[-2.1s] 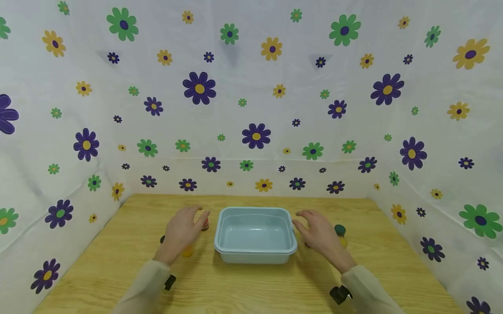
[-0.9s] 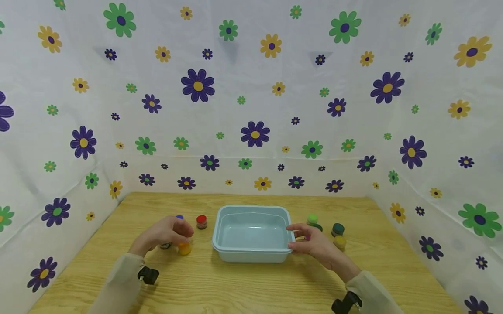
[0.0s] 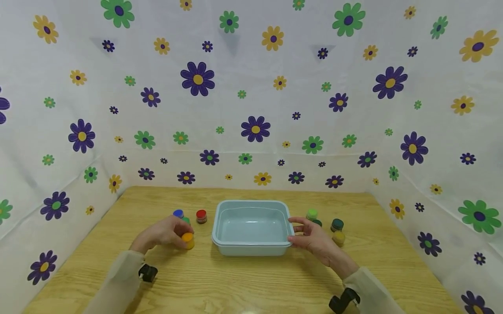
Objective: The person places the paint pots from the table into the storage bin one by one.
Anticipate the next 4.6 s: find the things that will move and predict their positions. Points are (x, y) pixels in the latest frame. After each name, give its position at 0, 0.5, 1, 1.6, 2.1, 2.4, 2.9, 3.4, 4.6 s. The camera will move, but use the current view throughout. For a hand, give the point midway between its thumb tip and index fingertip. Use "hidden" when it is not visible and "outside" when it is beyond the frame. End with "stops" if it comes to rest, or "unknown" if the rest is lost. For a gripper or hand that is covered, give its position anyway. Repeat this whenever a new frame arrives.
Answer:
orange paint pot: (188, 241) (193, 230) (201, 215) (225, 209) (247, 213) (258, 215) (266, 216) (266, 220) (270, 226)
left hand: (194, 237) (200, 227) (208, 214) (231, 207) (251, 210) (262, 212) (269, 213) (269, 218) (273, 223)

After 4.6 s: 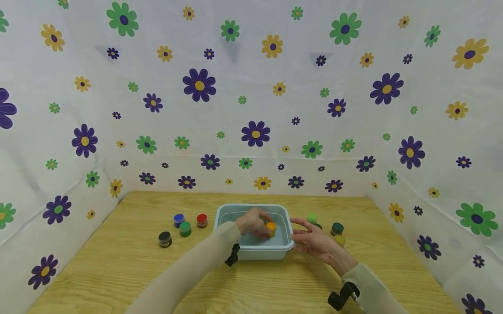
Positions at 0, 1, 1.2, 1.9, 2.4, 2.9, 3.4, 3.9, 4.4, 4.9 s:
left hand: (273, 227) (273, 222) (272, 222) (269, 211) (258, 199) (244, 197) (225, 199) (213, 202) (207, 208) (208, 215)

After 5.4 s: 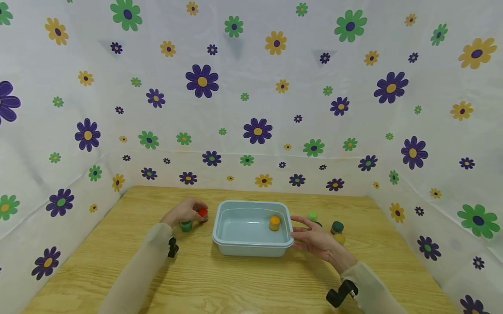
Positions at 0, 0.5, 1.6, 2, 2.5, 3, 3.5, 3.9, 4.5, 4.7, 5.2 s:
red paint pot: (203, 215) (205, 204) (221, 198) (235, 204) (242, 207) (252, 217) (262, 224) (269, 228) (271, 231) stops
left hand: (209, 211) (214, 202) (228, 196) (240, 202) (248, 207) (257, 216) (267, 223) (273, 227) stops

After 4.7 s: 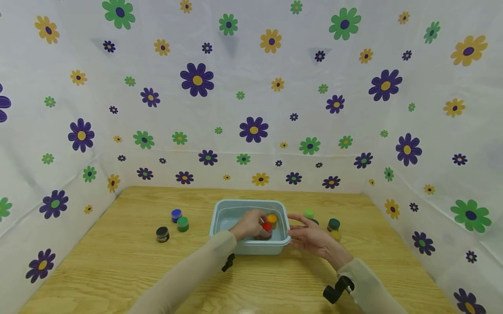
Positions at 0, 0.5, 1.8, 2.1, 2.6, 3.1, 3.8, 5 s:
left hand: (270, 229) (271, 228) (271, 221) (269, 217) (259, 208) (242, 202) (222, 210) (190, 213)

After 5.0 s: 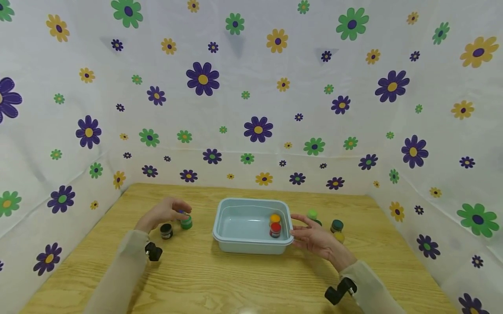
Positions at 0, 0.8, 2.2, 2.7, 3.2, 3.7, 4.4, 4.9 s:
green paint pot: (186, 222) (187, 224) (201, 204) (215, 201) (232, 201) (242, 205) (256, 216) (259, 217)
left hand: (194, 212) (193, 217) (206, 202) (222, 198) (238, 200) (248, 205) (261, 214) (262, 215)

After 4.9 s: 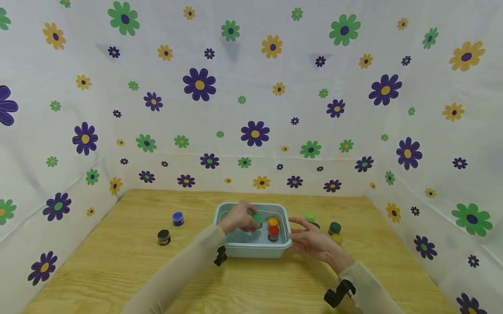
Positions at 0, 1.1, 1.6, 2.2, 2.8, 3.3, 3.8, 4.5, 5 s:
left hand: (260, 219) (261, 223) (263, 221) (263, 220) (259, 211) (253, 204) (230, 203) (194, 215) (180, 224)

